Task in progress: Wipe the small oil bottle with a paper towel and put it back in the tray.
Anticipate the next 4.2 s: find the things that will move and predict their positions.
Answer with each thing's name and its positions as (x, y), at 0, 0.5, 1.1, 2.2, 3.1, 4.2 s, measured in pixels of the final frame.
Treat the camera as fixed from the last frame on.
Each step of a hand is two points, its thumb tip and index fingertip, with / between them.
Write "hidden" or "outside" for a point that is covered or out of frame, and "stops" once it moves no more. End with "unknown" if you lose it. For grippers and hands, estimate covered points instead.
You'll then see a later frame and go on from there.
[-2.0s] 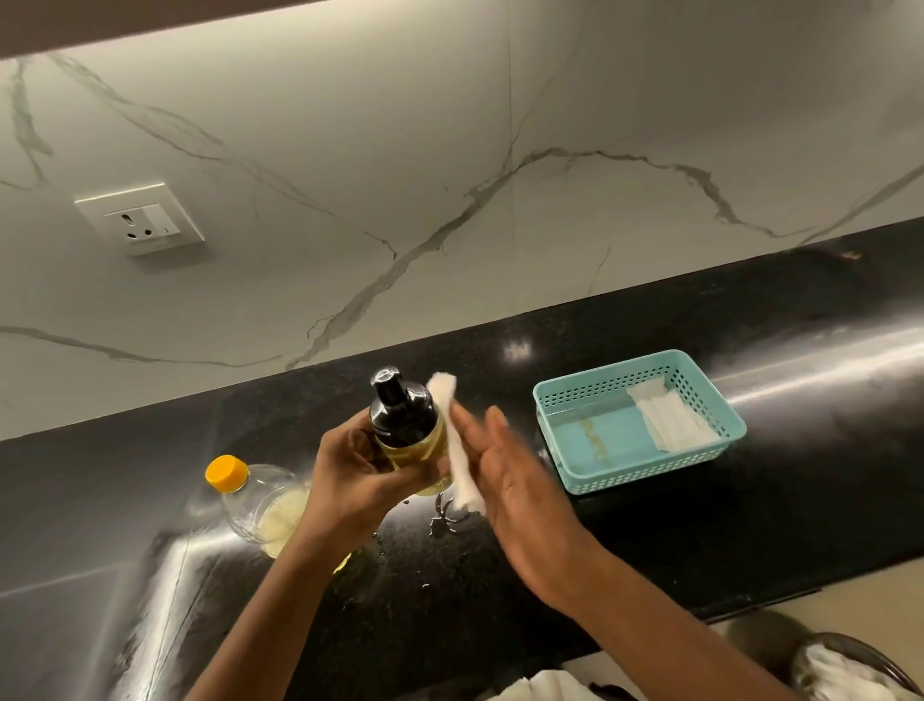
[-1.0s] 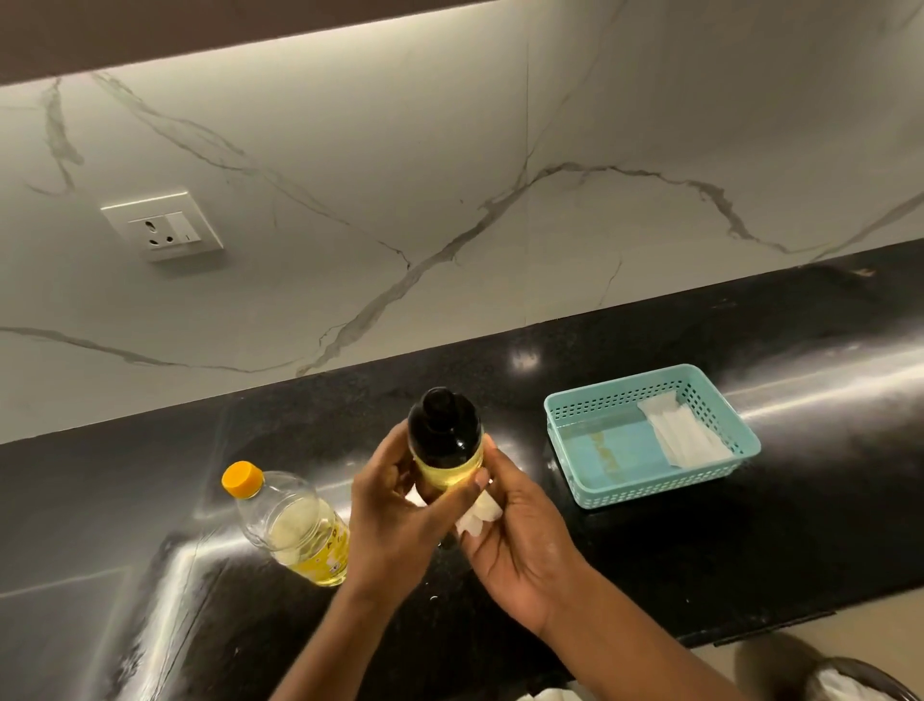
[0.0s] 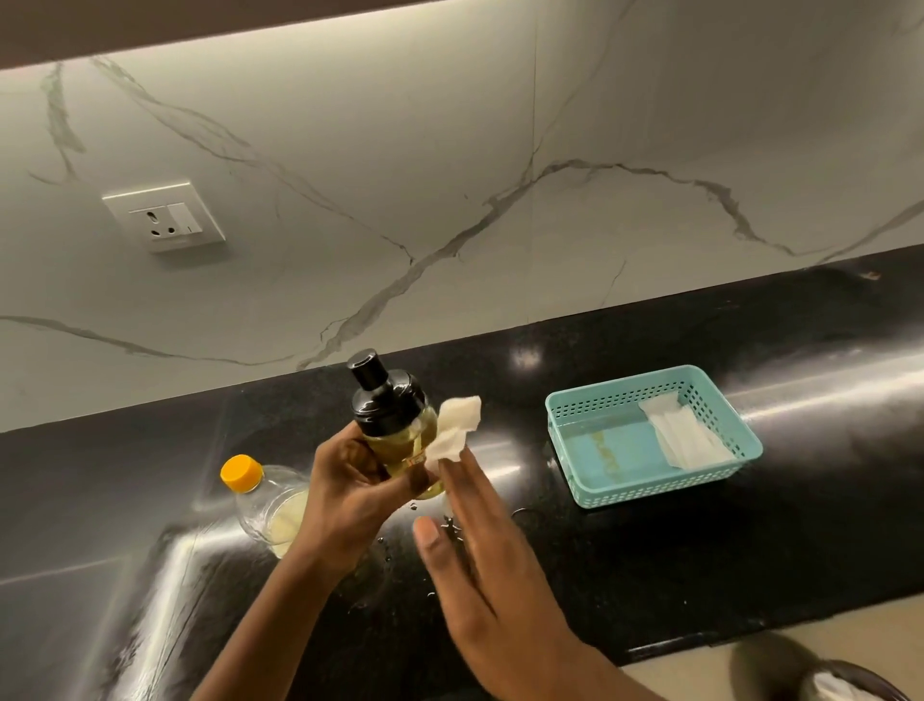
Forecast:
small oil bottle with black cap: (396, 425) (411, 427) (409, 434) (422, 438) (411, 444) (420, 447)
white paper towel: (453, 431) (433, 375) (417, 381) (438, 513) (450, 496) (460, 428)
left hand: (438, 464)/(423, 415) (452, 477)/(444, 428) (441, 473)/(431, 421) (453, 481)/(443, 421) (454, 465)/(419, 416) (441, 477)/(434, 413)
right hand: (417, 523)/(433, 430) (419, 445)/(409, 396) (408, 484)/(418, 389) (461, 448)/(433, 459) (462, 453)/(439, 452) (481, 433)/(436, 439)

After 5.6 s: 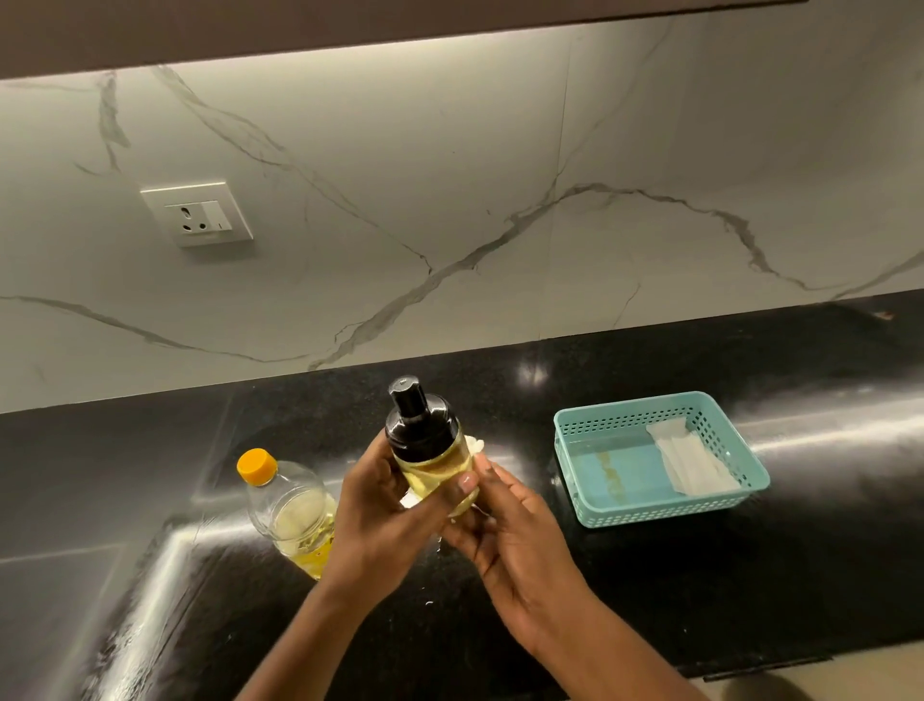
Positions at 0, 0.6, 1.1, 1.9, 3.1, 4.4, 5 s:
small oil bottle with black cap: (430, 448) (440, 458) (423, 457) (538, 475) (591, 433) (586, 442) (586, 442)
white paper towel: (471, 451) (446, 389) (482, 504) (634, 523) (632, 438) outside outside
left hand: (468, 480)/(449, 436) (471, 497)/(454, 428) (460, 490)/(440, 451) (571, 514)/(553, 466) (615, 451)/(602, 423) outside outside
right hand: (478, 457)/(447, 450) (486, 416)/(440, 413) (506, 513)/(488, 498) (627, 493)/(644, 519) (621, 457)/(602, 425) outside outside

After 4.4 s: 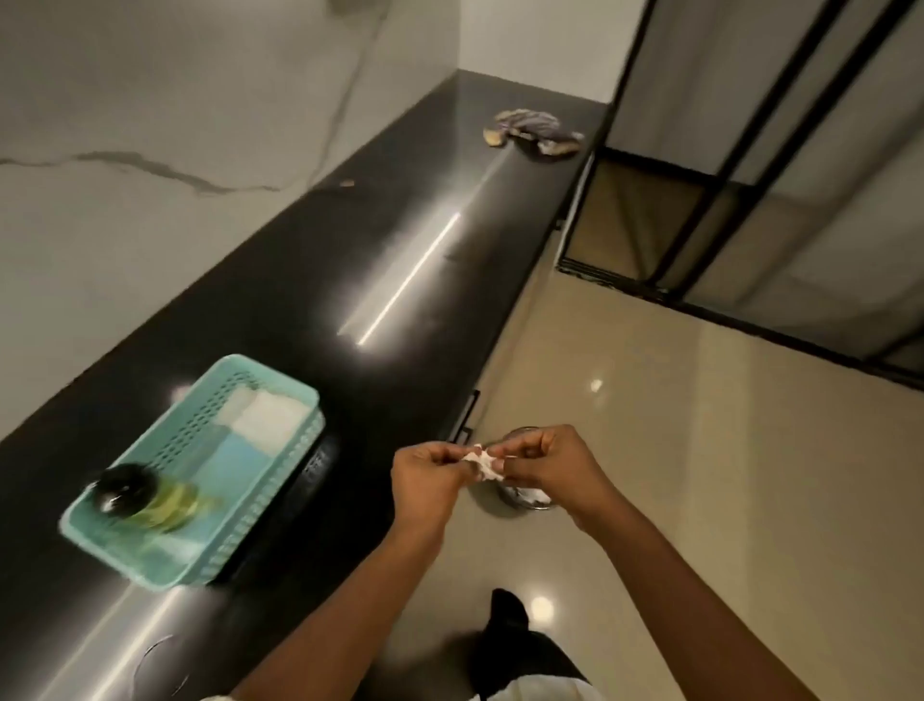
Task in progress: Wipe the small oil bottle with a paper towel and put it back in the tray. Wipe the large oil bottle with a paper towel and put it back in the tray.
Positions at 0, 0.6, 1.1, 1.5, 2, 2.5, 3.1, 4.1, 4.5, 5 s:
white paper towel: (484, 463) (579, 421) hidden hidden hidden hidden hidden hidden hidden hidden
long white paper towel: (260, 415) (260, 415) (260, 415) (260, 415) (253, 431) (261, 422) (206, 387) (180, 419) (74, 454) outside
short white paper towel: (271, 422) (271, 422) (271, 422) (271, 422) (266, 437) (277, 427) (215, 410) (196, 439) (207, 406) (249, 429)
left hand: (482, 478)/(481, 459) (530, 428)/(529, 423) (527, 411)/(523, 407) (356, 429)/(359, 418) outside outside outside (160, 423)/(149, 411) (68, 483)/(58, 467) outside
right hand: (495, 467)/(492, 455) (595, 423)/(592, 415) (575, 425)/(570, 417) (379, 356)/(372, 352) (241, 430)/(238, 419) (248, 414)/(253, 412) (197, 358)/(195, 367) (208, 415)/(163, 405) (195, 392)/(199, 374) (249, 398)/(237, 405)

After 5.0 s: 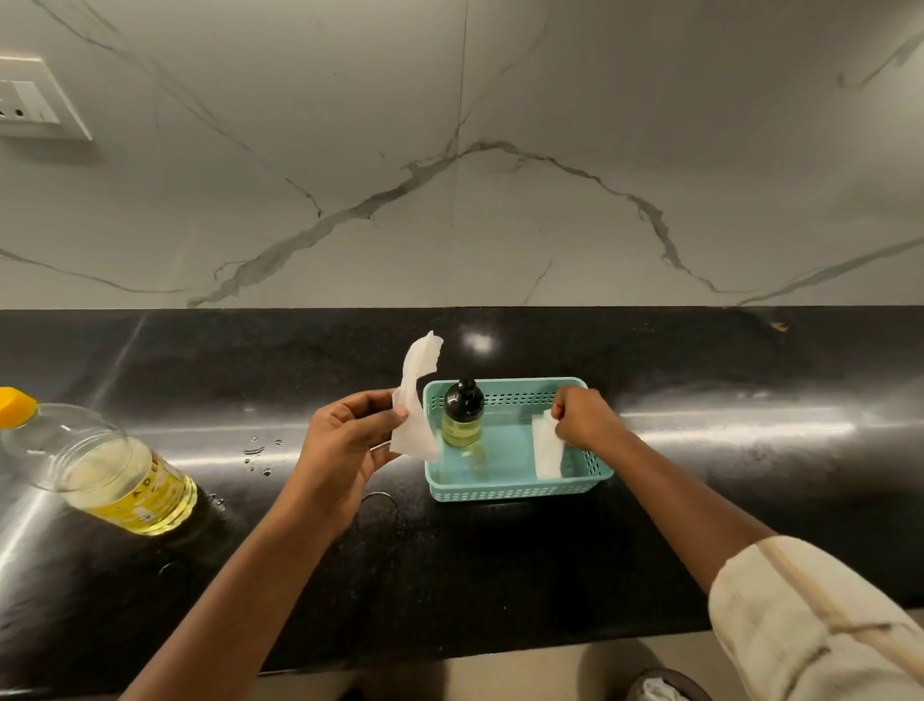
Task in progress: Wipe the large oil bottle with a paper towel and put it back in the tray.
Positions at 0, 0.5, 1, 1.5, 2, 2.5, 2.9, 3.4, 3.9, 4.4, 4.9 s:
large oil bottle with yellow cap: (108, 471) (108, 471) (108, 471) (108, 471) (133, 468) (107, 482) (80, 485) (107, 496) (91, 513) (58, 528) (65, 534)
long white paper towel: (416, 397) (409, 410) (347, 444) (199, 442) (48, 449) outside outside (53, 454) (14, 478) outside (5, 493)
left hand: (404, 419)/(410, 399) (395, 429)/(400, 408) (331, 449)/(340, 427) (6, 454)/outside (17, 422)/(22, 390) outside outside outside outside outside outside
right hand: (569, 425)/(558, 421) (574, 414)/(561, 413) (346, 462)/(338, 399) (217, 432)/(192, 406) (48, 449)/(81, 395) outside outside (61, 471)/(66, 442) (19, 465)/(41, 454) outside/(16, 465) outside/(37, 499)

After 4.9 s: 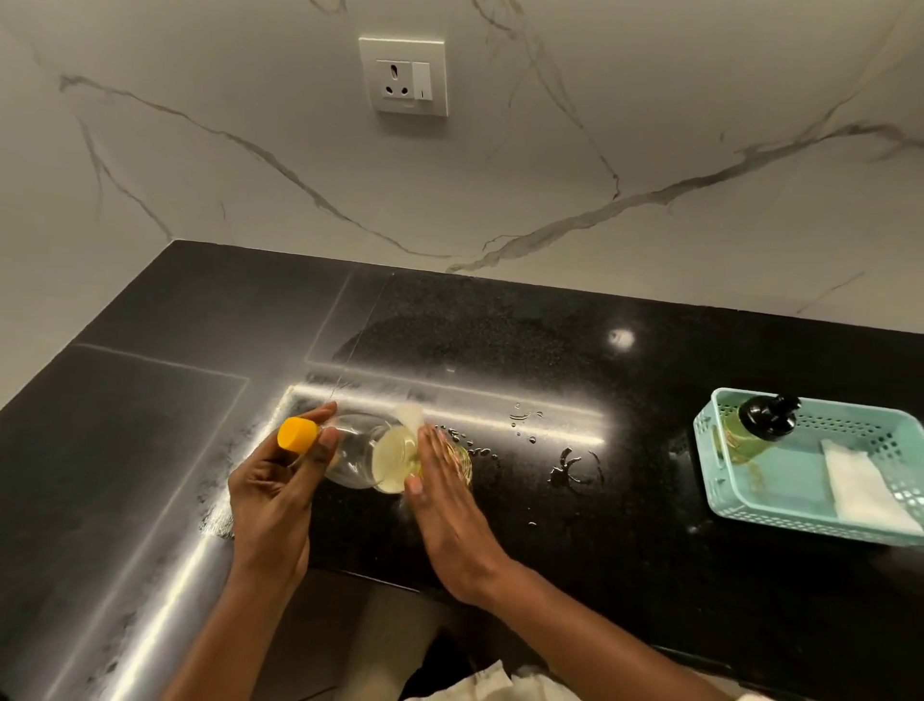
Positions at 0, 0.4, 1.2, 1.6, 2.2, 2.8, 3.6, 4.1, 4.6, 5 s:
large oil bottle with yellow cap: (378, 454) (393, 468) (430, 440) (418, 419) (438, 406) (418, 443) (443, 481) (439, 474) (435, 474) (440, 480)
long white paper towel: (411, 419) (436, 437) (507, 474) (508, 484) (505, 465) (443, 409) (478, 454) (433, 444) (459, 495) (448, 461)
left hand: (332, 444)/(324, 412) (345, 468)/(345, 432) (383, 410)/(398, 364) (358, 387)/(356, 353) (387, 363)/(379, 339) (401, 374)/(410, 393) (446, 460)/(472, 425) (435, 442)/(417, 410) (426, 439)/(420, 412) (429, 445)/(425, 415)
right hand: (409, 481)/(423, 428) (453, 446)/(449, 431) (513, 414)/(468, 434) (509, 434)/(487, 436) (518, 424)/(499, 435) (452, 470)/(462, 410) (480, 426)/(480, 412) (459, 430)/(434, 398) (489, 446)/(451, 433) (466, 399)/(420, 411)

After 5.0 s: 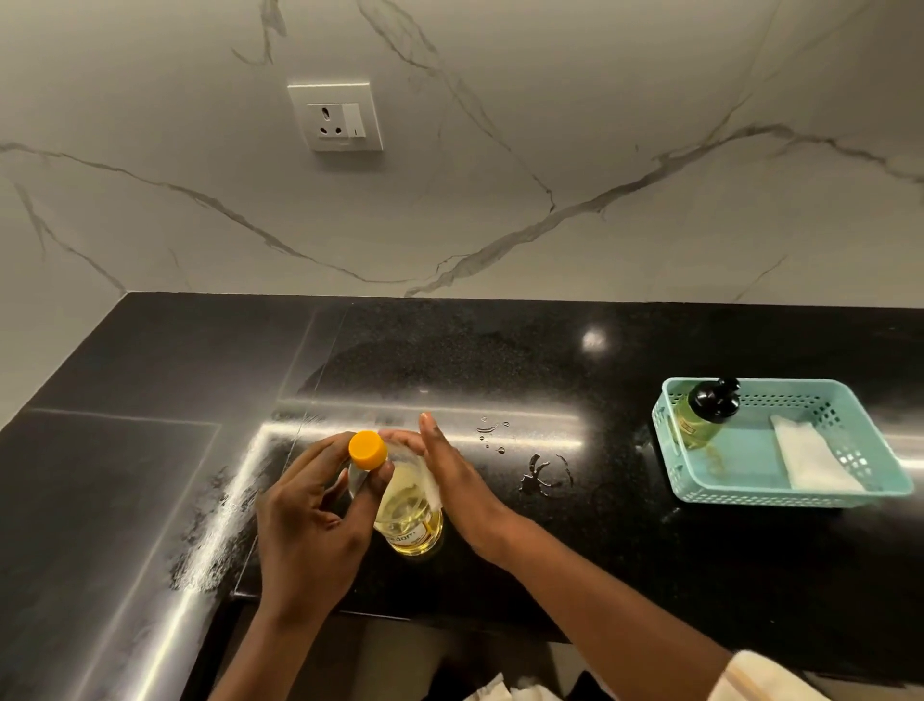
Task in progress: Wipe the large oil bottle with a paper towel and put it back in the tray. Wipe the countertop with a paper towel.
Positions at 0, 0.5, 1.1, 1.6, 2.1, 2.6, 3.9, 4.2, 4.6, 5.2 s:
large oil bottle with yellow cap: (401, 502) (399, 505) (381, 462) (482, 467) (795, 413) (823, 389) (801, 387) stops
long white paper towel: (424, 483) (442, 519) (474, 518) (482, 533) (482, 533) (482, 533) (498, 540) (511, 540) (522, 551) (707, 614)
left hand: (384, 468)/(377, 439) (381, 470)/(371, 448) (341, 435)/(326, 410) (473, 447)/(472, 403) (916, 379)/(905, 333) (904, 347)/(899, 317) (493, 560)/(501, 525) (489, 539)/(502, 532) (500, 545)/(513, 548) (785, 655)/(805, 654)
right hand: (417, 418)/(378, 435) (435, 457)/(404, 473) (488, 526)/(473, 518) (494, 528)/(517, 452) (753, 464)/(804, 403) (801, 425)/(834, 388) (540, 554)/(535, 527) (540, 581)/(528, 554) (553, 565)/(537, 546) (808, 667)/(809, 646)

